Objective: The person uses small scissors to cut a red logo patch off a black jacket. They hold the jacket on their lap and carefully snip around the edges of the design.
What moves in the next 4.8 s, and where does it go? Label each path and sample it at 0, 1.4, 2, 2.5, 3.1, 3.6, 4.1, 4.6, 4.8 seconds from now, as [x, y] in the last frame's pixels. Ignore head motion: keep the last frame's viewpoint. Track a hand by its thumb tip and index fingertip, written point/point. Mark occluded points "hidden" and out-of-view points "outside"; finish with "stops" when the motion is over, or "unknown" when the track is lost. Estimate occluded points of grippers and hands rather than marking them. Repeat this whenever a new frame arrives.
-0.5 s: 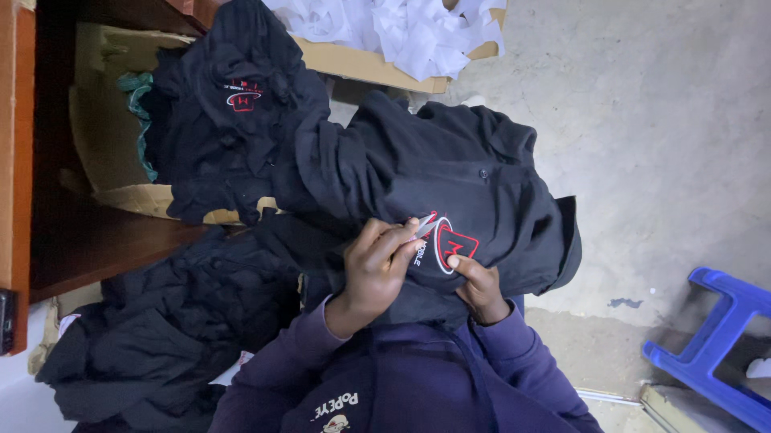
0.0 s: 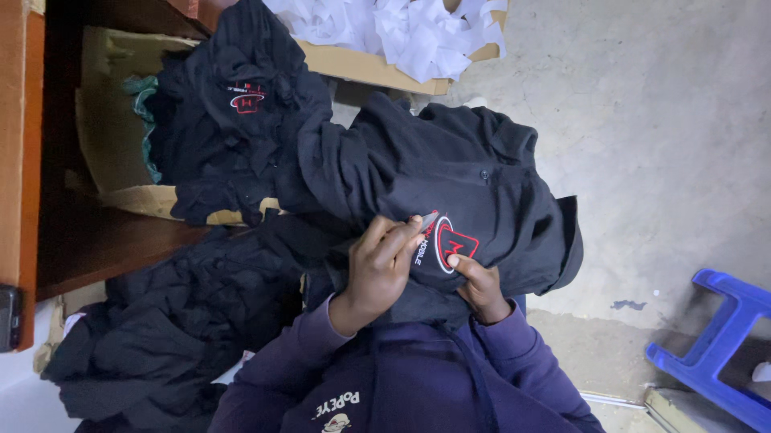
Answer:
small metal scissors: [426, 223] [441, 257] [438, 258] [441, 256] [444, 246] [401, 202] [358, 159] hidden hidden
black jacket with red logo: [458, 204] [457, 203] [455, 202] [455, 201] [457, 201] [452, 197] [469, 202] [507, 238] [460, 232]
left hand: [422, 242]/[421, 231] [433, 276]/[436, 266] [436, 273]/[439, 261] [437, 270]/[443, 267] [431, 263]/[440, 257] [428, 358]/[460, 354] [364, 182]/[361, 150] [350, 253]/[359, 249] [299, 223]/[312, 232]
right hand: [448, 277]/[454, 248] [487, 243]/[482, 229] [484, 249]/[478, 238] [485, 243]/[479, 231] [477, 245]/[479, 231] [507, 251]/[459, 234] [505, 268]/[504, 250] [620, 278]/[615, 282] [573, 272]/[604, 277]

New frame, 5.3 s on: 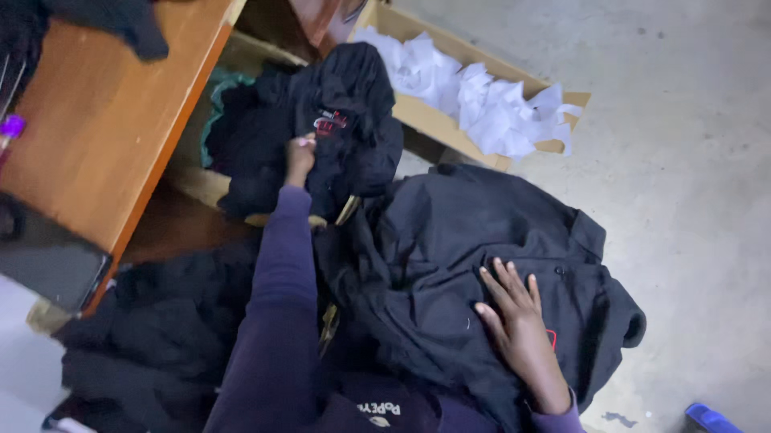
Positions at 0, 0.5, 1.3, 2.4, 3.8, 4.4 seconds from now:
small metal scissors: hidden [398, 297] [487, 326] [476, 327] [485, 315] [477, 311]
black jacket with red logo: [494, 295] [586, 322] stops
black jacket with red logo: [316, 135] [375, 208] [434, 262] [435, 260] [447, 269] [444, 269]
left hand: [323, 127]/[326, 120] [439, 324]/[451, 288] [477, 349]/[489, 320] [466, 348]/[472, 332] [475, 336]/[481, 320] [471, 331]/[474, 311]
right hand: [481, 313]/[483, 278] [536, 328]/[473, 288] [499, 318]/[495, 299] [502, 317]/[507, 304] [521, 353]/[508, 322] [524, 349]/[502, 315]

